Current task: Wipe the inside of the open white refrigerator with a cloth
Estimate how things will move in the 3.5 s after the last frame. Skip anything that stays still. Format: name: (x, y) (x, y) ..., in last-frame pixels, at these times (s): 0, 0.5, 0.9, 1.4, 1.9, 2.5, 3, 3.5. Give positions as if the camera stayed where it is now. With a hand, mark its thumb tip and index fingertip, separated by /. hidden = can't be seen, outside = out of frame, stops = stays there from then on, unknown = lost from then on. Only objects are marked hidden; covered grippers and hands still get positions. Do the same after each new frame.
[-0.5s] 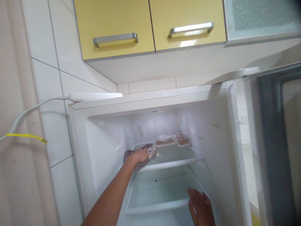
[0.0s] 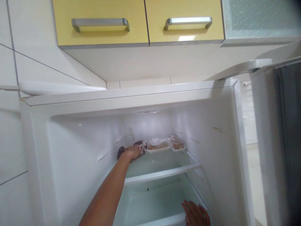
brown patterned cloth: (133, 163) (133, 162) (158, 166) (185, 165) (144, 170) (132, 155) (134, 151) (131, 174)

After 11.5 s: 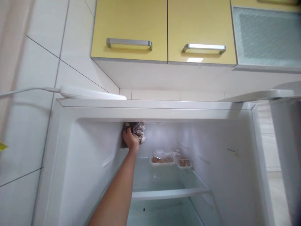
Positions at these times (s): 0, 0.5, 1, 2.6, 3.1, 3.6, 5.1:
brown patterned cloth: (134, 133) (156, 132) (159, 135) hidden (177, 138) (179, 144) (158, 172)
left hand: (131, 134)/(131, 128) (156, 133)/(153, 128) (160, 134)/(163, 130) unknown

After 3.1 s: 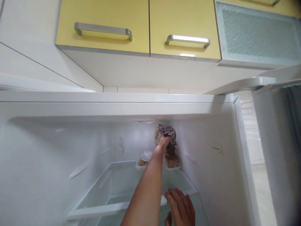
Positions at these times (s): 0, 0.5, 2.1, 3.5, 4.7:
brown patterned cloth: (166, 138) (166, 145) (138, 180) (185, 149) (183, 139)
left hand: (174, 139)/(170, 133) (176, 146)/(172, 138) (121, 173)/(127, 166) (111, 199)/(117, 201) (110, 201)/(115, 206)

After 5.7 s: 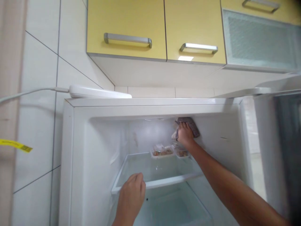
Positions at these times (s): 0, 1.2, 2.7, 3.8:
brown patterned cloth: (186, 129) hidden (196, 155) (200, 133)
left hand: (139, 180)/(143, 181) (138, 196)/(134, 182) (132, 195)/(133, 181) (128, 196)/(133, 182)

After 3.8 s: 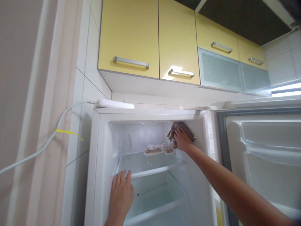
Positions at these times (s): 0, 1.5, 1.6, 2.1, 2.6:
brown patterned cloth: (182, 133) (173, 138) (172, 138) (168, 137) hidden
right hand: (175, 141)/(174, 135) (168, 147)/(169, 144) (167, 146)/(168, 144) (160, 143)/(162, 140) unknown

